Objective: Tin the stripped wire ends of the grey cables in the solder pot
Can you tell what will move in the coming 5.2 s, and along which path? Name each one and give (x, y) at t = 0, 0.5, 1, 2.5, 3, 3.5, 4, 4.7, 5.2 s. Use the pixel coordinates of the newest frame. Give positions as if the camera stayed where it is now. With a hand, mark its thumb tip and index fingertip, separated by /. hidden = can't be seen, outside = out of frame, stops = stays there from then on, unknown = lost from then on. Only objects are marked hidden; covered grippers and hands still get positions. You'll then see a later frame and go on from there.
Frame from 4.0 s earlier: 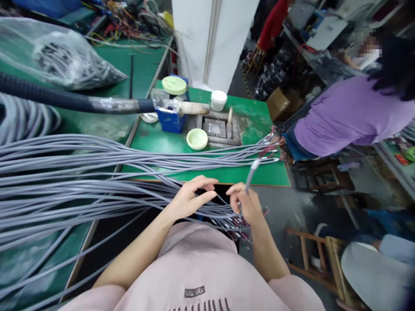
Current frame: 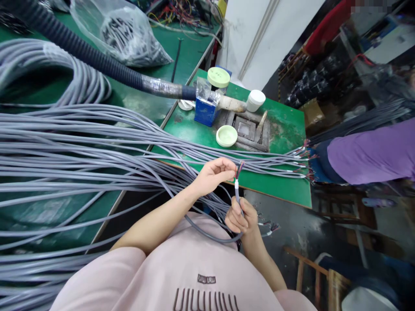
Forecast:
grey cable with stripped coloured wire ends: (224, 242) (223, 243) (222, 244) (219, 243) (220, 242) (234, 215) (235, 202) (242, 206) (237, 202)
left hand: (238, 173)/(234, 172) (240, 176)/(237, 175) (240, 175)/(236, 176) (236, 173)/(230, 171) (238, 176)/(231, 173) (240, 185)/(233, 187) (240, 182)/(231, 185) (220, 164)/(218, 164) (233, 173)/(231, 177)
right hand: (240, 200)/(238, 213) (239, 202)/(236, 215) (239, 204)/(237, 217) (234, 199)/(229, 213) (234, 199)/(228, 211) (236, 188)/(229, 177) (241, 185)/(237, 181) (246, 181)/(242, 180) (241, 175)/(236, 173)

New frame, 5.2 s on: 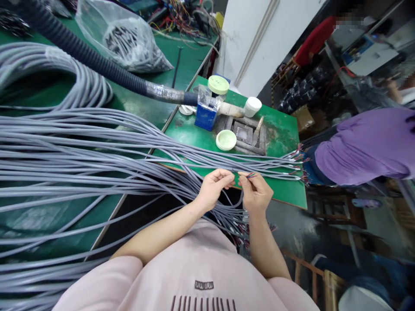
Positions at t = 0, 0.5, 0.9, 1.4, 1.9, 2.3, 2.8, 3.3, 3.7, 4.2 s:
grey cable with stripped coloured wire ends: (239, 203) (242, 186) (241, 185) (245, 181) (251, 173) (250, 173) (253, 174) (243, 183) (246, 180) (249, 175)
left hand: (235, 176)/(232, 179) (208, 155)/(207, 155) (208, 156)/(208, 157) (209, 157)/(209, 157) stops
right hand: (242, 177)/(238, 176) (233, 136)/(234, 143) (226, 137)/(225, 137) (236, 131)/(237, 135) (252, 128)/(253, 129) (250, 129)/(251, 130) (252, 125)/(253, 132) (228, 135)/(228, 137) (237, 130)/(239, 134) (249, 130)/(250, 132)

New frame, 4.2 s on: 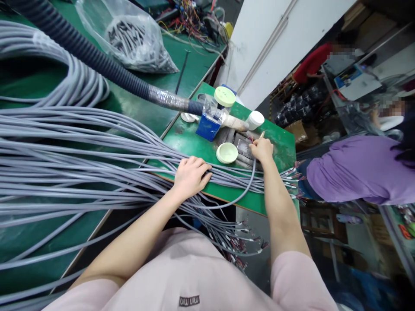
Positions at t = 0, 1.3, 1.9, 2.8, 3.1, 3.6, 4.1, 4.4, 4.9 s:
grey cable with stripped coloured wire ends: (246, 190) (226, 232) (227, 238) (228, 230) (225, 227) (226, 232) (226, 243) (285, 250) (308, 237)
left hand: (211, 173)/(211, 169) (226, 193)/(226, 189) (227, 195)/(233, 200) (234, 211)/(234, 209) (227, 201)/(227, 206) (228, 200)/(228, 200) (226, 190)/(228, 191) (241, 232)/(250, 216) (222, 188)/(226, 185)
right hand: (250, 144)/(251, 146) (226, 188)/(228, 197) (232, 207)/(222, 214) (244, 191)/(233, 201) (254, 192)/(243, 196) (234, 197)/(229, 196) (222, 212)/(214, 208) (283, 187)/(283, 177) (310, 153)/(297, 149)

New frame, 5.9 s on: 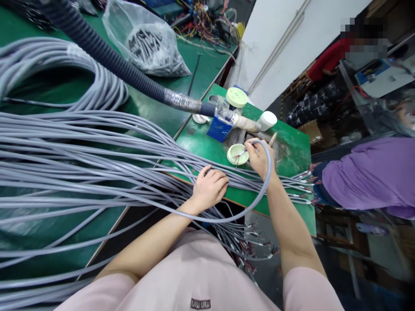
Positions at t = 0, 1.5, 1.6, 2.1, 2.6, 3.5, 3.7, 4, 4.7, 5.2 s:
grey cable with stripped coloured wire ends: (250, 208) (234, 167) (234, 166) (274, 193) (269, 264) (247, 285) (246, 284) (244, 262) (237, 282) (237, 283)
left hand: (226, 184)/(230, 181) (227, 185)/(230, 181) (227, 185)/(230, 181) (239, 207)/(241, 207) (257, 210)/(255, 227) (258, 218)/(254, 229) (255, 216)/(253, 227) (253, 213)/(251, 223) (253, 217)/(257, 226) (253, 216)/(256, 226)
right hand: (247, 143)/(244, 146) (272, 131)/(269, 133) (271, 132)/(268, 133) (307, 142)/(298, 141) (260, 233)/(254, 228) (246, 246)/(237, 244) (247, 247)/(237, 243) (250, 239)/(245, 234) (243, 238)/(227, 248) (243, 238)/(229, 250)

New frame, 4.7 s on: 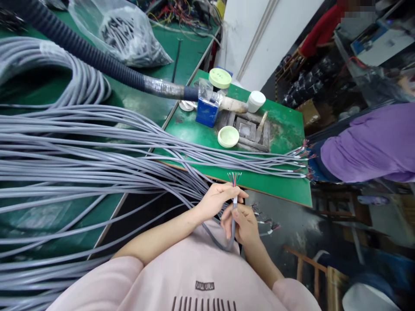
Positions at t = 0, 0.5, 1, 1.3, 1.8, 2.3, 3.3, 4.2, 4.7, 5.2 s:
grey cable with stripped coloured wire ends: (230, 244) (231, 245) (231, 244) (232, 244) (230, 243) (240, 207) (240, 184) (246, 178) (245, 179) (242, 190)
left hand: (242, 188)/(248, 197) (242, 187)/(247, 197) (244, 188)/(246, 199) (240, 183)/(235, 194) (235, 176)/(230, 181) (238, 177)/(230, 179) (220, 161)/(221, 160) (219, 163)/(221, 161) (220, 163)/(221, 161) (223, 163)/(224, 163)
right hand: (235, 209)/(221, 220) (235, 208)/(224, 222) (235, 208)/(226, 223) (237, 204)/(229, 219) (236, 203)/(227, 215) (238, 177)/(233, 175) (229, 133)/(228, 137) (253, 129)/(252, 132) (252, 130)/(251, 132) (236, 150)/(239, 139)

